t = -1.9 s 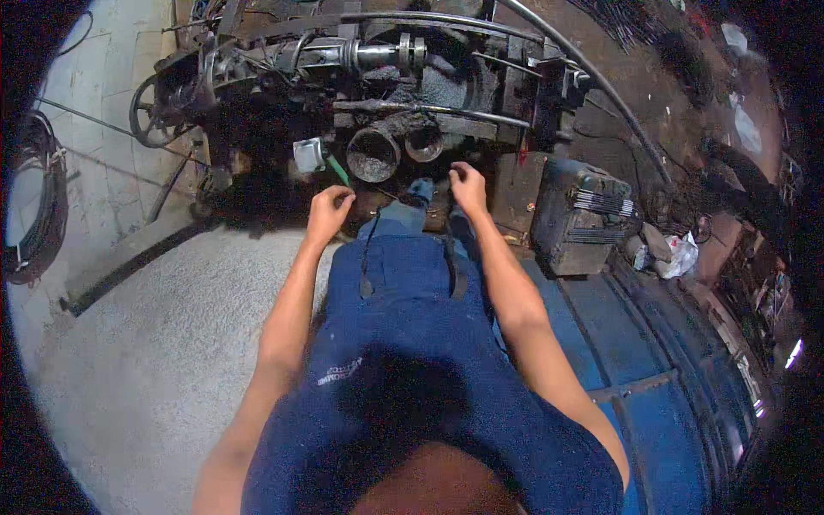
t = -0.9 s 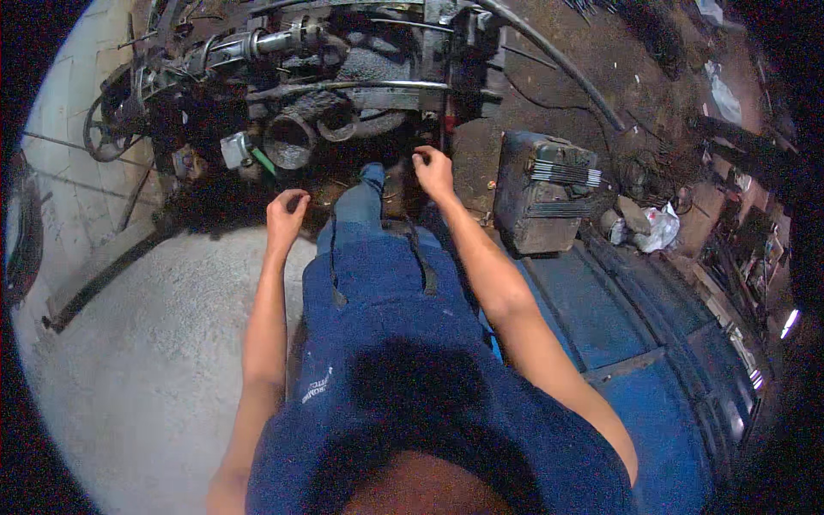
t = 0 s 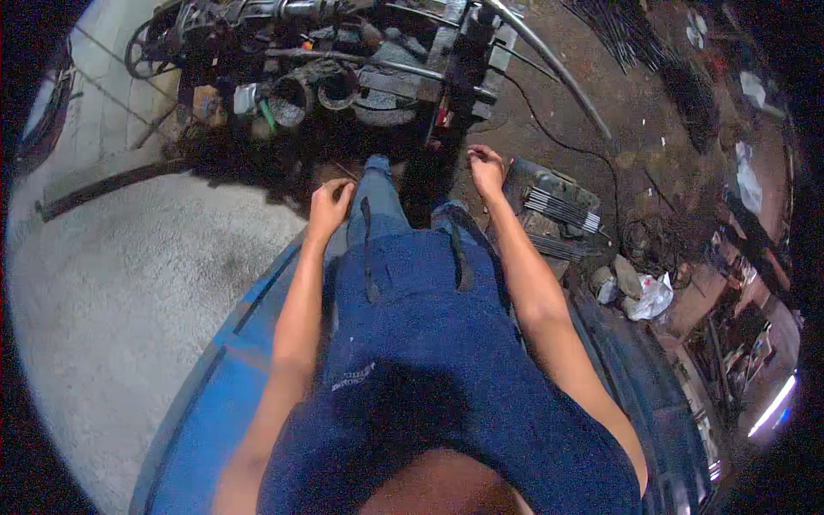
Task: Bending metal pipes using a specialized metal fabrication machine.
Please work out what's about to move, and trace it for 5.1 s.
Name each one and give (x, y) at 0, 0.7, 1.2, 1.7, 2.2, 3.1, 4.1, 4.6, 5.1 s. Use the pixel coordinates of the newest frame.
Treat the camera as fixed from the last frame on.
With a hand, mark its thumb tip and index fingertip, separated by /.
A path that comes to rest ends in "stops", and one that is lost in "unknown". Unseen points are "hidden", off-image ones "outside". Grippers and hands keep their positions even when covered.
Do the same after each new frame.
small thin metal pin: hidden hidden hidden hidden hidden hidden (527, 124) (581, 125) (656, 145)
left hand: (350, 185)/(347, 182) (343, 238)/(340, 236) (343, 232)/(340, 229) (407, 182)/(403, 175) (524, 174)/(518, 164) (531, 147)/(523, 141) (507, 151)/(501, 145) (572, 148)/(566, 142) (633, 173)/(635, 158)
right hand: (470, 153)/(471, 148) (475, 188)/(475, 185) (454, 188)/(456, 186) (493, 184)/(491, 180) (550, 179)/(550, 176) (544, 138)/(544, 137) (531, 127)/(531, 128) (584, 128)/(581, 123) (657, 150)/(657, 146)

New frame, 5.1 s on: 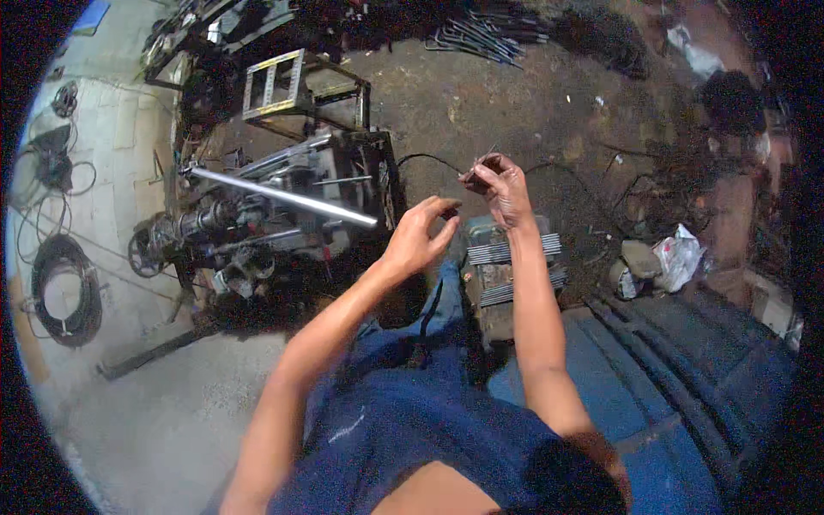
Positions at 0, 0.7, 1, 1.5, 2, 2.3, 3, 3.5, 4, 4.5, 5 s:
small thin metal pin: (475, 164) (264, 226) (271, 228) (282, 218) (274, 225) (269, 229) (260, 238) (246, 251) (242, 258) (259, 270) (305, 268)
left hand: (453, 218)/(451, 200) (221, 263)/(222, 253) (222, 264)/(224, 257) (220, 281)/(221, 275) (249, 291)/(250, 287) (239, 274)/(240, 268) (233, 259)/(239, 254) (242, 253)/(249, 253) (238, 261)/(245, 259) (255, 273)/(261, 272) (302, 271)/(307, 269)
right hand: (479, 168)/(478, 163) (268, 240)/(267, 230) (271, 234)/(277, 226) (282, 222)/(284, 213) (295, 220)/(299, 212) (272, 200)/(274, 192) (263, 236)/(267, 230) (287, 241)/(295, 238) (334, 251)/(343, 249) (330, 241)/(343, 230) (326, 235)/(335, 226)

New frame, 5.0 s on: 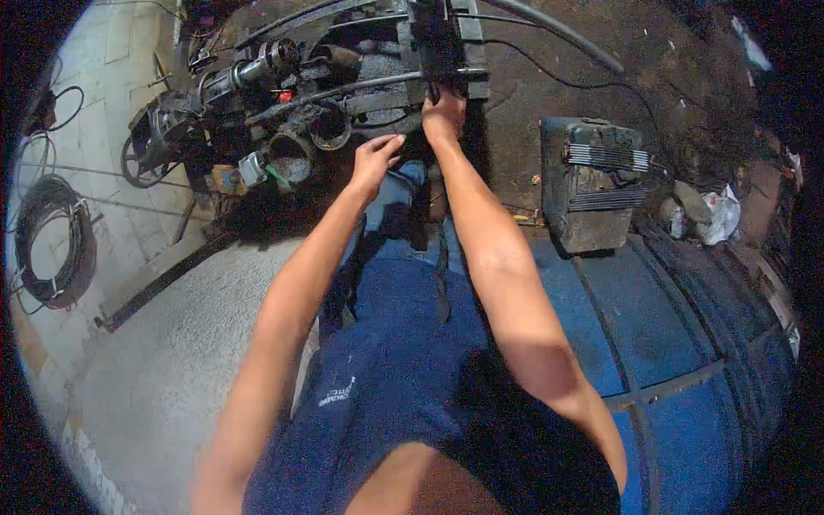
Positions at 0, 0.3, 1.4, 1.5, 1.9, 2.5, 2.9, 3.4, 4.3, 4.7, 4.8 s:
small thin metal pin: (403, 135) (413, 136) (374, 147) (373, 143) (353, 121) (316, 92) (306, 96) (305, 93) (293, 126) (263, 151) (274, 140)
left hand: (402, 137)/(402, 137) (410, 136)/(412, 135) (372, 151)/(374, 150) (374, 150)/(375, 149) (349, 125)/(359, 127) (299, 95)/(315, 93) (292, 96)/(311, 96) (294, 105)/(309, 101) (285, 130)/(294, 125) (257, 153)/(262, 151) (268, 141)/(275, 140)
right hand: (430, 97)/(441, 88) (428, 91)/(440, 88) (440, 107)/(450, 100) (447, 104)/(454, 96) (442, 117)/(444, 114) (323, 109)/(329, 100) (308, 117)/(313, 107) (303, 122)/(314, 112) (464, 117)/(462, 116) (458, 96)/(459, 97) (478, 105)/(479, 104)

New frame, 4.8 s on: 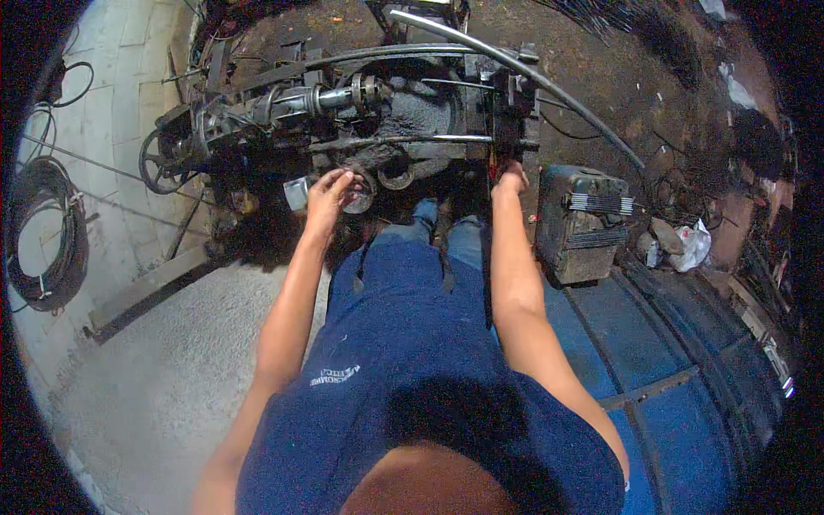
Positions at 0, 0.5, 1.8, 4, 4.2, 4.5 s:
small thin metal pin: (353, 174) (415, 136) (419, 119) hidden hidden hidden
left hand: (349, 174)/(351, 173) (410, 138)/(411, 138) (416, 119)/(413, 118) (421, 87)/(418, 76) (421, 80)/(429, 71) (423, 79)/(432, 74)
right hand: (510, 159)/(511, 158) (432, 145)/(434, 133) (437, 125)/(438, 109) (454, 86)/(452, 79) stops

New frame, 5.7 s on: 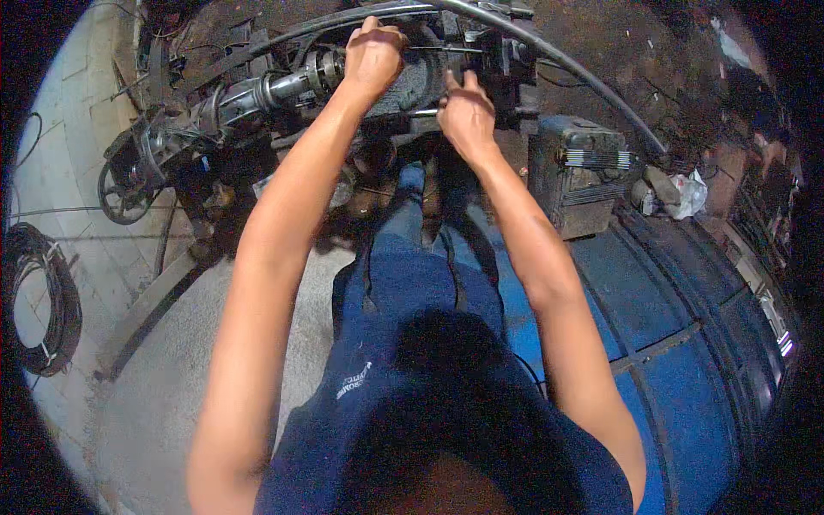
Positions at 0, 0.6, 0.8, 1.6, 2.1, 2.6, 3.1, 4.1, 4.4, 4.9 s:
left hand: (392, 47)/(398, 40) (392, 46)/(399, 40) (394, 46)/(402, 39) (392, 51)/(399, 41) (394, 48)/(397, 43) (393, 48)/(397, 43) (399, 51)/(402, 45) (348, 191)/(337, 169) (328, 207)/(317, 187) (344, 200)/(335, 177)
right hand: (450, 98)/(448, 63) (447, 108)/(448, 66) (449, 84)/(454, 41) (448, 110)/(451, 63) (450, 106)/(452, 63) (449, 107)/(451, 59) (449, 157)/(457, 129) (398, 157)/(400, 151) (397, 154)/(402, 146) (480, 129)/(492, 128)

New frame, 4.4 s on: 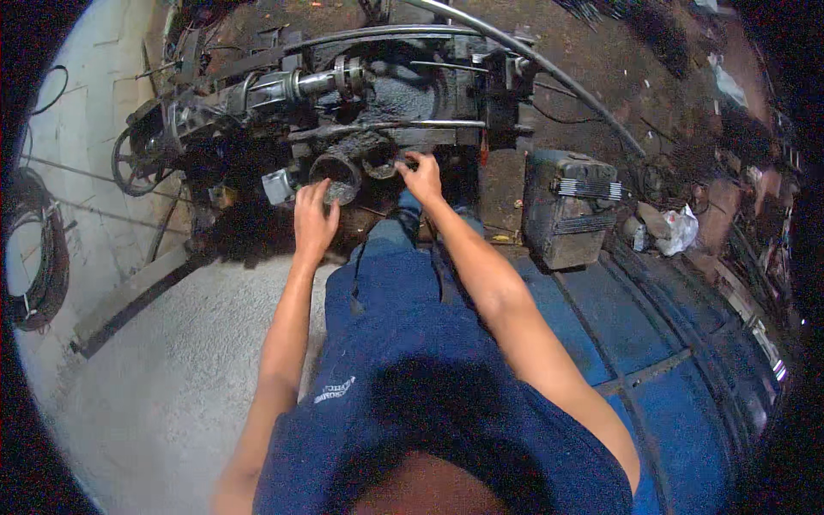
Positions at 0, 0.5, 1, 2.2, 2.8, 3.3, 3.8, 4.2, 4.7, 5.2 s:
red-handled long screwdriver: (485, 140) (485, 140) (485, 147) (480, 186) (435, 183) (351, 169) (177, 180) (115, 201) (108, 192) (104, 195)
spoked pulley wheel: (139, 161) (139, 161) (139, 161) (139, 161) (139, 161) (139, 161) (139, 161) (139, 161) (141, 143) (135, 153)
left hand: (332, 202)/(325, 181) (349, 196)/(343, 174) (347, 202)/(339, 179) (359, 183)/(351, 160) (363, 193)/(344, 175) (304, 182)/(273, 165) (209, 163)/(188, 152) (131, 159)/(120, 156) (137, 141)/(140, 148) (128, 155)/(139, 159)
right hand: (401, 163)/(406, 157) (479, 150)/(490, 150) (481, 151)/(494, 152) (488, 196)/(492, 189) (464, 186)/(463, 184) (395, 153)/(394, 160) (268, 146)/(272, 152) (184, 168)/(188, 169) (172, 165)/(184, 161) (173, 168)/(175, 169)

